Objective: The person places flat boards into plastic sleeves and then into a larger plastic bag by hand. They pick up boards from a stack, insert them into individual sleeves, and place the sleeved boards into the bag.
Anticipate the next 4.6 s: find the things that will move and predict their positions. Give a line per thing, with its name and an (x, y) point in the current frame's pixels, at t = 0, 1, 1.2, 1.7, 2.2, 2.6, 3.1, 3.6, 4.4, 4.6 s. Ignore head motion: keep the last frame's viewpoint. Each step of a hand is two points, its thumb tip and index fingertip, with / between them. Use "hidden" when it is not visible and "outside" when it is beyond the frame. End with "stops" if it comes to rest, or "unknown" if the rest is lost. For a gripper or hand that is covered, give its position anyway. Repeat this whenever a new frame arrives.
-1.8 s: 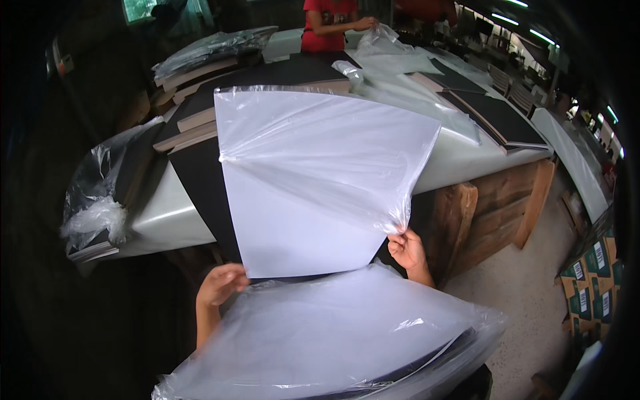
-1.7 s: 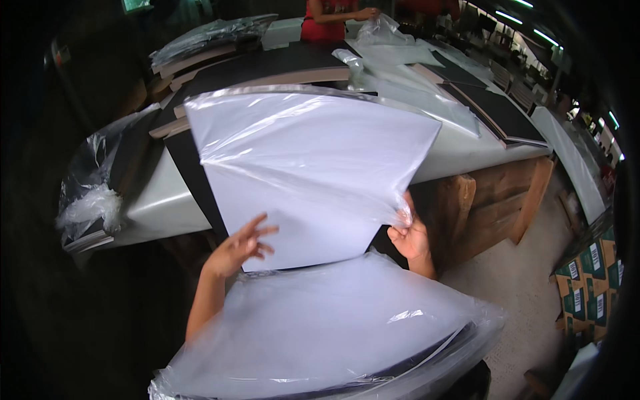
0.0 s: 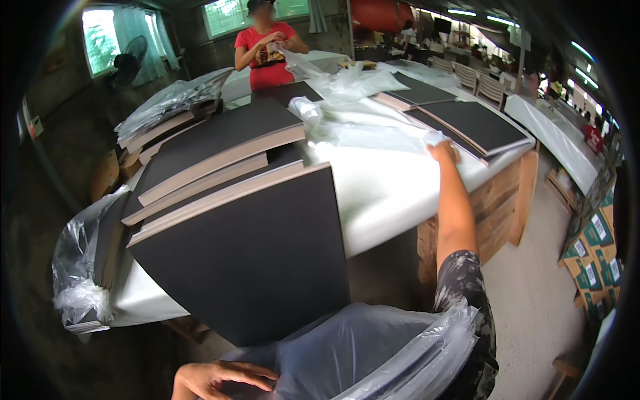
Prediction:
clear plastic sleeve: (380, 142) (384, 140) (398, 110) (375, 170) (369, 172) (399, 156) (391, 160) (395, 159) (187, 348) (208, 309)
left hand: outside/(268, 387) outside/(285, 397) outside/(281, 395) unknown
right hand: (435, 144)/(444, 139) (433, 113)/(434, 110) (425, 90)/(424, 79) (395, 179)/(399, 161) (367, 179)/(362, 176) (478, 144)/(480, 152) (420, 132)/(420, 123) (441, 114)/(438, 120) (256, 322)/(244, 292) (327, 216)/(316, 212)

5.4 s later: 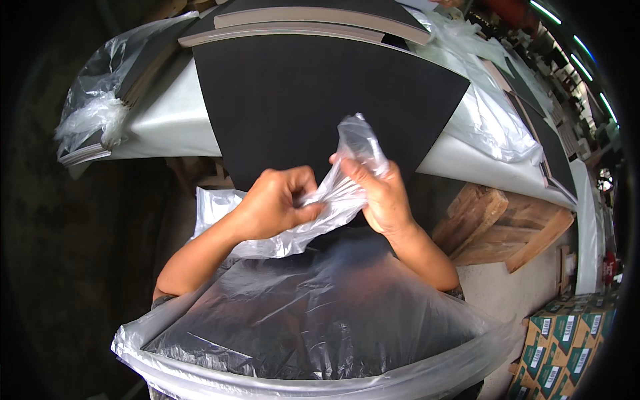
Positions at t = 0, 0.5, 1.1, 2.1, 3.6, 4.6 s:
clear plastic sleeve: (290, 215) (281, 208) (292, 206) (280, 208) (292, 194) (331, 181)
left hand: (320, 208)/(314, 198) (311, 177)/(316, 176) (319, 181)/(319, 187) (310, 179)/(306, 186) (182, 135)/(215, 145) (193, 192)/(204, 168)
right hand: (348, 166)/(337, 156) (344, 176)/(338, 171) (354, 176)/(351, 160) (335, 174)/(333, 168) (409, 208)/(398, 202) (475, 158)/(477, 155)

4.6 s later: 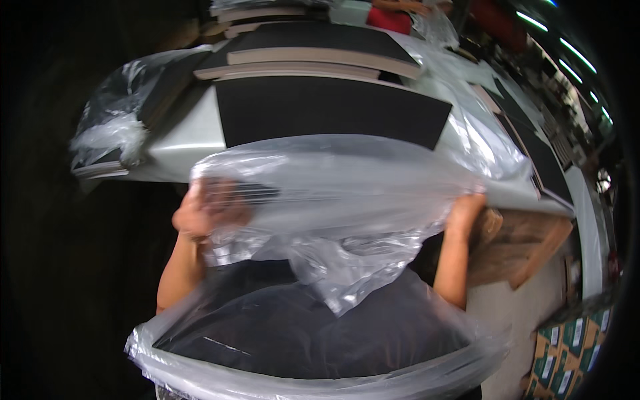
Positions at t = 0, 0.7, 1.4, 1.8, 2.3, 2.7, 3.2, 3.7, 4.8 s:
black and white board: (330, 120) (334, 255) (316, 192) (318, 314) (312, 332) (317, 331) (319, 321) stops
clear plastic sleeve: (335, 205) (338, 259) (307, 200) (316, 318) (313, 337) (317, 336) (319, 326) stops
clear plastic sleeve: hidden hidden (452, 247) (445, 224) (402, 246) (393, 242) (394, 206) (331, 236) (320, 234)
left hand: (220, 208)/(229, 188) (192, 251)/(197, 241) (209, 249)/(214, 243) (225, 259)/(231, 256) (243, 257)/(246, 255) (241, 240)/(243, 240) (230, 183)/(245, 178) (325, 228)/(325, 222) (313, 198)/(319, 211)
right hand: (464, 178)/(467, 175) (491, 236)/(492, 227) (548, 268)/(549, 260) (407, 284)/(397, 280) (405, 282)/(401, 284) (394, 254)/(393, 253) (422, 169)/(386, 143) (338, 215)/(333, 212) (338, 230)/(355, 240)

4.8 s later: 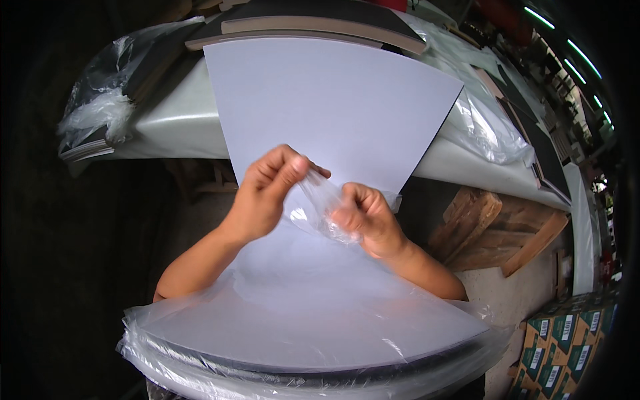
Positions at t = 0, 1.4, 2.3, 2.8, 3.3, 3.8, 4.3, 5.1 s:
black and white board: (325, 125) (325, 125) (332, 195) (313, 244) (390, 271) stops
clear plastic sleeve: (320, 210) (303, 190) (342, 185) (326, 243) (401, 270) stops
clear plastic sleeve: hidden hidden hidden (471, 119) (459, 109) (449, 104) (450, 104) (476, 87)
left hand: (312, 170)/(318, 184) (215, 206)/(226, 201) (207, 173)/(218, 168) (237, 209)/(240, 216) (254, 284)/(297, 261) (303, 282)/(330, 259) stops
right hand: (340, 206)/(357, 217) (433, 174)/(428, 151) (461, 202)/(460, 193) (384, 217)/(384, 214) (430, 113)/(430, 106) (468, 93)/(461, 89) (478, 83)/(470, 83) (534, 52)/(529, 52)

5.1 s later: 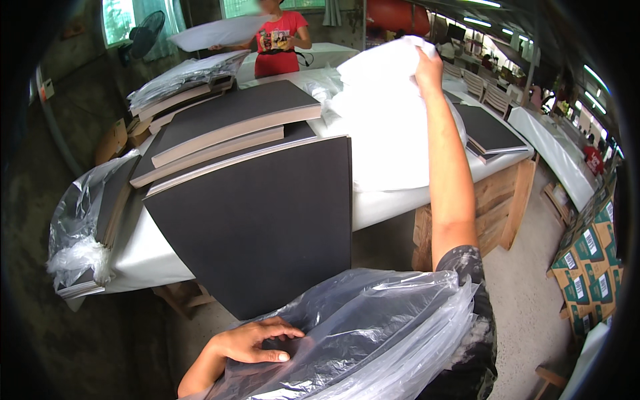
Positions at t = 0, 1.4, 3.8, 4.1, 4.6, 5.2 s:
clear plastic sleeve: (390, 110) (285, 278) (299, 270) (310, 277) (311, 280) (316, 282)
left hand: (287, 358)/(302, 335) (229, 280)/(254, 268) (270, 271)/(268, 269) (287, 280)/(279, 280) (266, 271)/(272, 274) (272, 282)/(273, 281)
right hand: (416, 47)/(412, 49) (301, 214)/(282, 223) (289, 257)/(284, 253) (291, 269)/(287, 254) (298, 277)/(290, 258) (301, 275)/(296, 259)

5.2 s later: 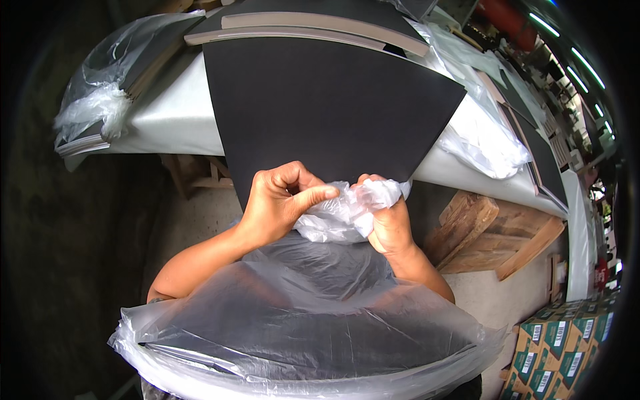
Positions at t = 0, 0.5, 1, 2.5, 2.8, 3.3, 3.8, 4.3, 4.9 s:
black and white board: (325, 120) (325, 120) (325, 120) (325, 120) (325, 120) (325, 120) (325, 120) (314, 109) (327, 174)
clear plastic sleeve: (345, 210) (343, 204) (338, 208) (366, 200) (362, 200) (331, 173) (317, 194) (324, 187) (323, 243)
left hand: (323, 191)/(322, 191) (328, 184)/(325, 187) (320, 179)/(317, 194) (244, 202)/(250, 205) (242, 225)/(242, 224) (166, 169)/(190, 154) (169, 218)/(189, 194) (183, 134)/(188, 104) (175, 208)/(170, 201)
right hand: (360, 197)/(361, 177) (362, 185)/(367, 167) (357, 186)/(357, 186) (482, 175)/(472, 198) (465, 156)/(449, 158) (452, 186)/(428, 167) (464, 177)/(474, 149) (476, 170)/(479, 143) (476, 240)/(477, 232)

